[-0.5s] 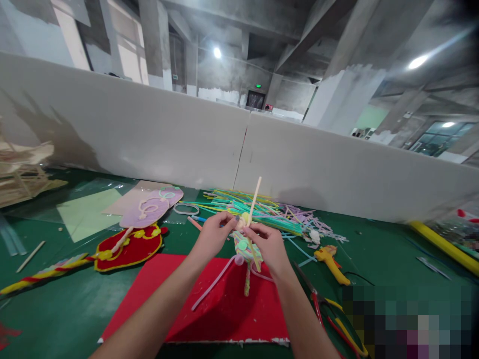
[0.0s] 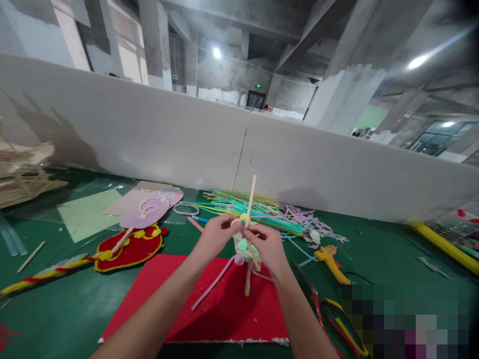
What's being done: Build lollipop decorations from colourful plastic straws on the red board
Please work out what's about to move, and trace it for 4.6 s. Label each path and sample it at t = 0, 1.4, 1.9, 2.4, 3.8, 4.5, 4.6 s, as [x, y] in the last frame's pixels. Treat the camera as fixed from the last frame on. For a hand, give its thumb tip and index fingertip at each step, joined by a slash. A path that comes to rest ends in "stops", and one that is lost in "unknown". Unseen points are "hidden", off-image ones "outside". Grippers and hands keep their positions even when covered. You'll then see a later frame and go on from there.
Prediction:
right hand: [245, 230]/[241, 231] [248, 227]/[247, 227] [247, 228]/[246, 228] [247, 227]/[249, 225] [241, 233]/[242, 234] [241, 232]/[240, 227] [241, 232]/[241, 229]

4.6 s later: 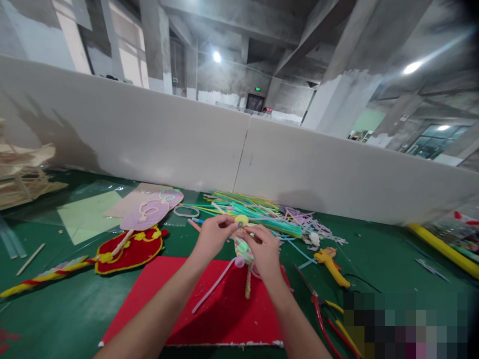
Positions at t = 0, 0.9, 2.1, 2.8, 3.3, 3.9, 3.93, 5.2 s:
yellow and peach spiral straw lollipop bunch: [241, 221] [244, 229] [249, 229] [248, 238] [251, 230] stops
left hand: [239, 225]/[239, 225] [240, 231]/[240, 234] [240, 227]/[240, 232] [242, 233]/[242, 237] [243, 227]/[243, 234] [240, 229]/[239, 234] [240, 229]/[239, 234] [242, 228]/[241, 231]
right hand: [242, 234]/[241, 231] [240, 238]/[238, 239] [243, 236]/[240, 235] [239, 247]/[236, 246] [243, 238]/[241, 233] [247, 238]/[242, 233] [247, 238]/[242, 233] [245, 239]/[240, 237]

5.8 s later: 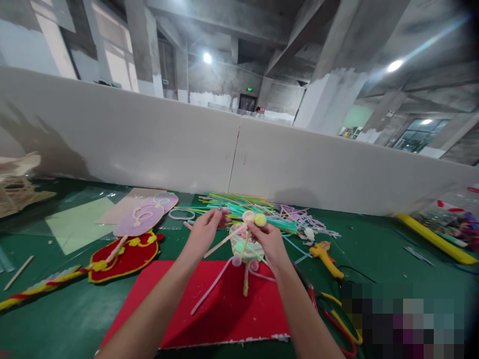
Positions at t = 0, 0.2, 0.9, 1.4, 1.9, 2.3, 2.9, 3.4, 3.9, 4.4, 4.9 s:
yellow and peach spiral straw lollipop bunch: [254, 220] [254, 220] [247, 228] [247, 227] [245, 227] [244, 227] [244, 228] [248, 227] [264, 217] [267, 216] [279, 214]
lilac spiral straw lollipop: [236, 260] [236, 260] [236, 260] [236, 260] [236, 260] [236, 260] [236, 260] [236, 260] [236, 260] [236, 262] [229, 216]
left hand: [223, 211]/[230, 214] [237, 227]/[238, 228] [234, 223]/[235, 228] [235, 222]/[236, 224] [235, 223]/[234, 230] [233, 223]/[232, 232] [233, 225]/[230, 236] [237, 224]/[234, 233] [230, 257]/[228, 255] [227, 261]/[228, 263] [228, 223]/[228, 218]
right hand: [250, 225]/[248, 229] [251, 225]/[248, 226] [240, 234]/[239, 234] [242, 232]/[239, 230] [240, 234]/[238, 232] [240, 235]/[238, 232] [239, 237]/[236, 235] [244, 233]/[240, 231] [261, 220]/[260, 219] [264, 218]/[262, 221] [274, 215]/[273, 218]

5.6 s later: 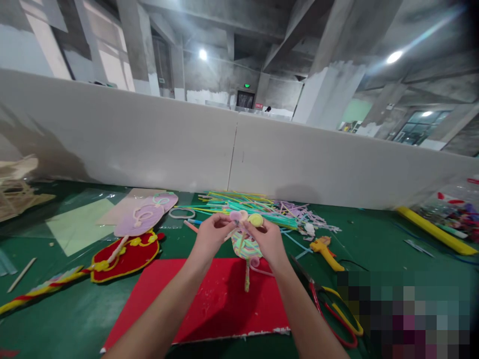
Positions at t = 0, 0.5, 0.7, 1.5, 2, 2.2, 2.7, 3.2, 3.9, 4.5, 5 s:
yellow and peach spiral straw lollipop bunch: [252, 220] [253, 221] [260, 217] [271, 211] [255, 218] [256, 216] [260, 215] [258, 216] stops
lilac spiral straw lollipop: [234, 216] [239, 223] [235, 219] [205, 199] [238, 216] [239, 215] [241, 214] [241, 216] stops
left hand: [238, 224]/[233, 222] [235, 226]/[237, 226] [233, 225]/[233, 225] [207, 205]/[204, 204] [241, 224]/[240, 222] [241, 223]/[239, 221] [241, 223]/[238, 218] [242, 224]/[238, 219] [242, 223]/[238, 220] [244, 225]/[240, 213] [245, 227]/[244, 218]
right hand: [247, 224]/[246, 226] [250, 225]/[249, 224] [258, 219]/[258, 219] [267, 215]/[266, 211] [252, 220]/[250, 224] [253, 219]/[252, 222] [257, 217]/[255, 222] [254, 218]/[253, 222] [257, 221]/[258, 212] [255, 220]/[258, 210] [255, 218]/[295, 205]

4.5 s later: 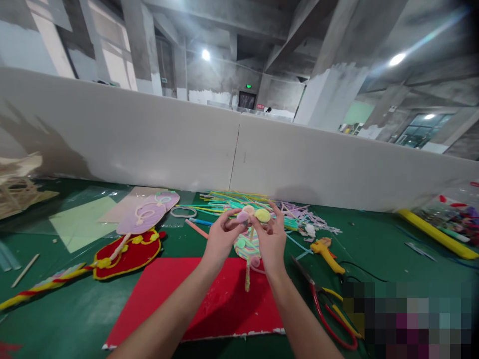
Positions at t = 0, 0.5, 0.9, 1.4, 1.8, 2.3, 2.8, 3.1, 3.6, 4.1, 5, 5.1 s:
yellow and peach spiral straw lollipop bunch: [258, 214] [258, 213] [256, 212] [255, 213] [257, 212] [255, 212] [254, 212] [253, 213] [254, 213] [253, 214] [252, 215] [248, 216]
lilac spiral straw lollipop: [242, 217] [243, 218] [242, 219] [241, 221] [242, 220] [242, 219] [239, 219] [238, 219] [238, 220] [239, 222] [240, 225] [237, 226]
left hand: [246, 225]/[241, 213] [246, 226]/[245, 218] [249, 226]/[246, 218] [238, 219]/[237, 216] [239, 218]/[236, 217] [239, 219]/[235, 218] [242, 221]/[241, 220] [241, 220]/[240, 220] [243, 222]/[239, 223] [243, 224]/[239, 225] [239, 219]/[237, 217] [237, 219]/[236, 217]
right hand: [256, 220]/[259, 210] [257, 218]/[296, 205] [256, 219]/[254, 220] [254, 220]/[252, 220] [256, 219]/[255, 219] [254, 220]/[252, 217] [252, 220]/[251, 218] [252, 220]/[249, 218] [252, 220]/[251, 218] [251, 222]/[249, 218] [251, 222]/[248, 220] [248, 223]/[245, 221]

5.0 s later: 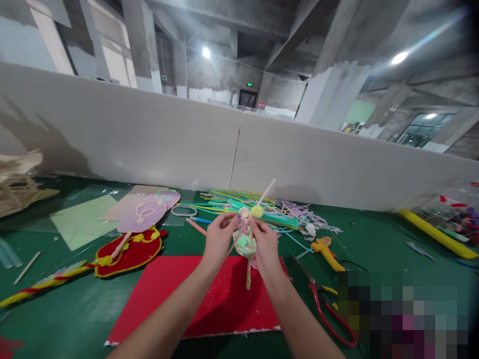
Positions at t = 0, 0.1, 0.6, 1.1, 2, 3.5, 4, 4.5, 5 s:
yellow and peach spiral straw lollipop bunch: [253, 213] [249, 215] [246, 220] [245, 221] [242, 226] [244, 224] [244, 223] stops
lilac spiral straw lollipop: [241, 223] [238, 225] [232, 227] [229, 229] [226, 235] [228, 231] [226, 232] [229, 229] [230, 229]
left hand: [240, 218]/[239, 215] [239, 218]/[237, 216] [235, 215]/[233, 213] [232, 220]/[234, 218] [229, 225]/[232, 225] [234, 218]/[234, 217] [233, 219]/[236, 217] [234, 217]/[234, 216] [235, 216]/[235, 210]
right hand: [252, 220]/[249, 218] [249, 222]/[246, 220] [241, 226]/[239, 220] [241, 227]/[239, 225] [236, 233]/[234, 231] [237, 230]/[235, 226] [238, 230]/[236, 224] [240, 227]/[238, 222] [240, 226]/[238, 221]

